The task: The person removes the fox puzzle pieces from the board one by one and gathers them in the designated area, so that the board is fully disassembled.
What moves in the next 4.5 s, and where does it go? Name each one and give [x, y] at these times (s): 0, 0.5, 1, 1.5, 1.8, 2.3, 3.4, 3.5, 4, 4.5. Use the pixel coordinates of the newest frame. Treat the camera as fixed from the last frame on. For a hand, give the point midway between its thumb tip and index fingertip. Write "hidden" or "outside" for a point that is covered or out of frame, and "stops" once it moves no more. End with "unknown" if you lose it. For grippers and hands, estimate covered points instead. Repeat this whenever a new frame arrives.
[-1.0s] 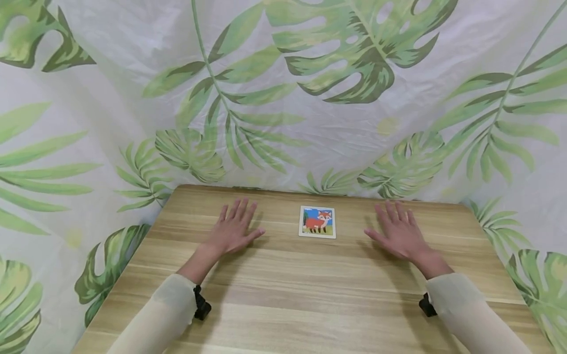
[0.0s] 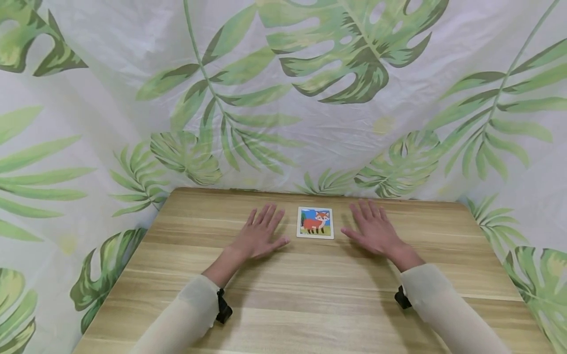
left hand: [275, 223] [288, 229] [297, 234] unknown
right hand: [336, 215] [329, 214] [321, 212] [312, 209] [308, 209] [304, 208] [297, 211] stops

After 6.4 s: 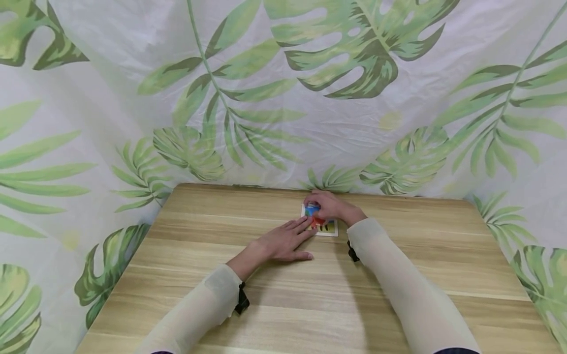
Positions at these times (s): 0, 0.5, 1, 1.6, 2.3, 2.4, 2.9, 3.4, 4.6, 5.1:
blue and green puzzle piece: [309, 209] [309, 209] [309, 211] [310, 210] [309, 210] [309, 210] [309, 210] [311, 210] [319, 210] [334, 211]
right hand: [298, 210] [299, 209] [300, 209] [299, 210] [299, 208] [299, 208] [299, 207] [300, 206] [311, 204] [325, 206]

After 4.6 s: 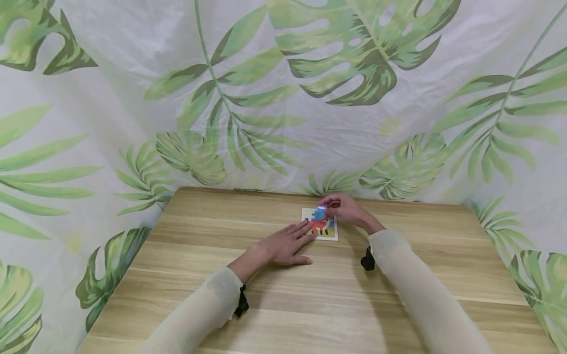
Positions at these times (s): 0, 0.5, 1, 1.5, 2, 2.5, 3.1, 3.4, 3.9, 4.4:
blue and green puzzle piece: [320, 213] [334, 214] [350, 217] [357, 218] [356, 219] [357, 220] [356, 221] [356, 221] hidden hidden
right hand: [311, 208] [325, 210] [339, 212] [346, 214] [345, 216] [345, 217] [337, 211] [327, 211] [315, 213] [310, 213]

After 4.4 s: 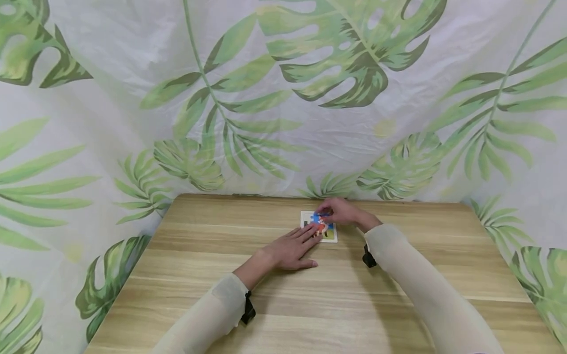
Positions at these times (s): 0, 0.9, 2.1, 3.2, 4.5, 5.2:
blue sky puzzle piece: [317, 217] [317, 218] [316, 218] [317, 217] [324, 213] [343, 213]
right hand: [309, 216] [305, 217] [306, 218] [305, 215] [312, 209] [331, 211]

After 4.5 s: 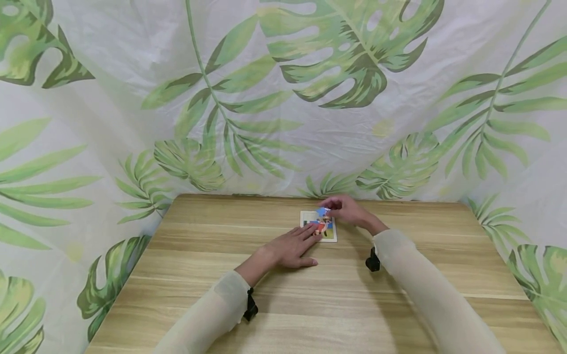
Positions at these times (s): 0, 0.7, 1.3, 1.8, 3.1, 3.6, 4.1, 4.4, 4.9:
blue sky puzzle piece: [323, 212] [343, 213] [359, 214] [372, 220] [371, 222] [370, 223] hidden hidden hidden
right hand: [312, 209] [331, 211] [349, 212] [360, 217] [359, 220] [352, 216] [337, 214] [329, 214] [321, 215]

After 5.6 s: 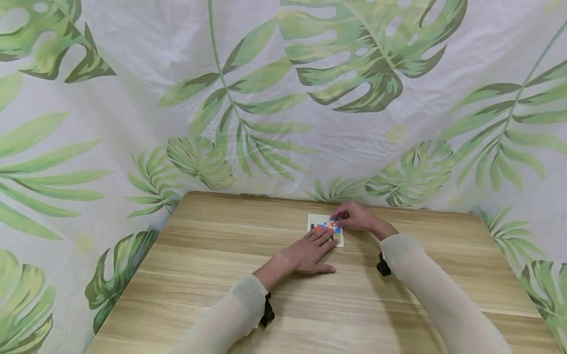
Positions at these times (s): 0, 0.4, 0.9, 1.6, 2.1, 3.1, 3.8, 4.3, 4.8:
fox face puzzle piece: [334, 222] [334, 223] [333, 224] [332, 224] [332, 223] [331, 221] [338, 217] [351, 216] [367, 219]
right hand: [322, 221] [321, 222] [322, 223] [319, 224] [319, 223] [319, 220] [327, 215] [340, 214] [356, 217]

